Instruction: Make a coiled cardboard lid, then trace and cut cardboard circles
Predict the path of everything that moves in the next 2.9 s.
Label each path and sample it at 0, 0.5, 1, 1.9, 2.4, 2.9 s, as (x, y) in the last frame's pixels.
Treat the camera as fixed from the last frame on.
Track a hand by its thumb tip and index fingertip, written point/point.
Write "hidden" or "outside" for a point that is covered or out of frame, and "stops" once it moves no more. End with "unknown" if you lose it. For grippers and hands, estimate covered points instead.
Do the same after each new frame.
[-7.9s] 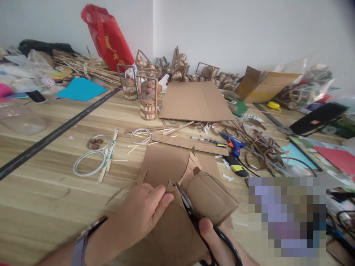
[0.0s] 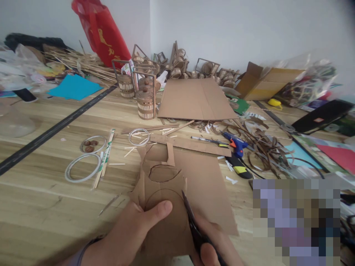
cardboard piece with traced circle: (166, 214) (165, 214) (164, 214) (162, 214) (163, 214) (167, 221)
left hand: (172, 198)/(174, 203) (172, 199)/(174, 203) (173, 198)/(173, 196) (174, 199)/(171, 209) (172, 196)/(173, 203) (176, 200)/(176, 199)

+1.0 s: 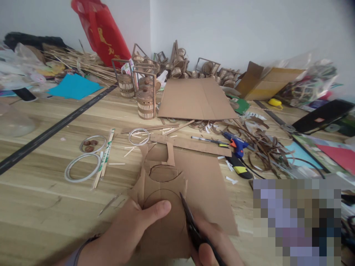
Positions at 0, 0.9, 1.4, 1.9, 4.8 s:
cardboard piece with traced circle: (164, 214) (162, 215) (163, 214) (167, 221) hidden
left hand: (173, 198)/(173, 196) (174, 199)/(171, 209) (172, 197)/(173, 203) (176, 201)/(176, 199) unknown
right hand: (202, 251)/(185, 249) (198, 246)/(184, 248) (199, 247)/(184, 249) (199, 255)/(179, 238) (203, 254)/(183, 246)

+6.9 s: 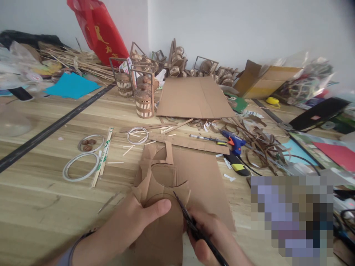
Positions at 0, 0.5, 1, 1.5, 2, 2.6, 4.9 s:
black scissors: (191, 225) (191, 224) (191, 224) (191, 225) (191, 227) (192, 230) (213, 204)
cardboard piece with traced circle: (161, 218) (162, 220) (161, 221) (160, 221) (158, 223) (157, 225) (164, 223)
left hand: (173, 194)/(167, 171) (174, 198)/(170, 174) (174, 199)/(174, 175) (173, 201)/(172, 172) (173, 202)/(174, 177) (171, 208)/(171, 171) (172, 197)/(173, 183)
right hand: (197, 251)/(186, 238) (198, 250)/(187, 242) (196, 248)/(189, 244) (196, 248)/(191, 248) (194, 248)/(193, 251) (195, 251)/(196, 255) (198, 209)/(195, 208)

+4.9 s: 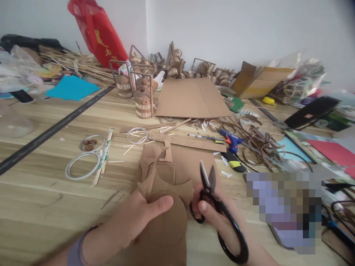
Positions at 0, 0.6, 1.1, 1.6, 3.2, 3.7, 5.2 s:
black scissors: (210, 197) (211, 218) (205, 198) (199, 213) hidden (196, 225) (194, 224)
cardboard piece with traced circle: (164, 216) (170, 229) (164, 214) (161, 204) (165, 223) stops
left hand: (171, 191)/(172, 179) (182, 223)/(192, 223) (171, 193)/(177, 199) (165, 180)/(159, 165) (181, 205)/(188, 188) (181, 205)/(188, 190) (181, 206)/(189, 187)
right hand: (195, 201)/(193, 202) (193, 225)/(182, 225) (204, 202)/(190, 207) (197, 226)/(193, 232) unknown

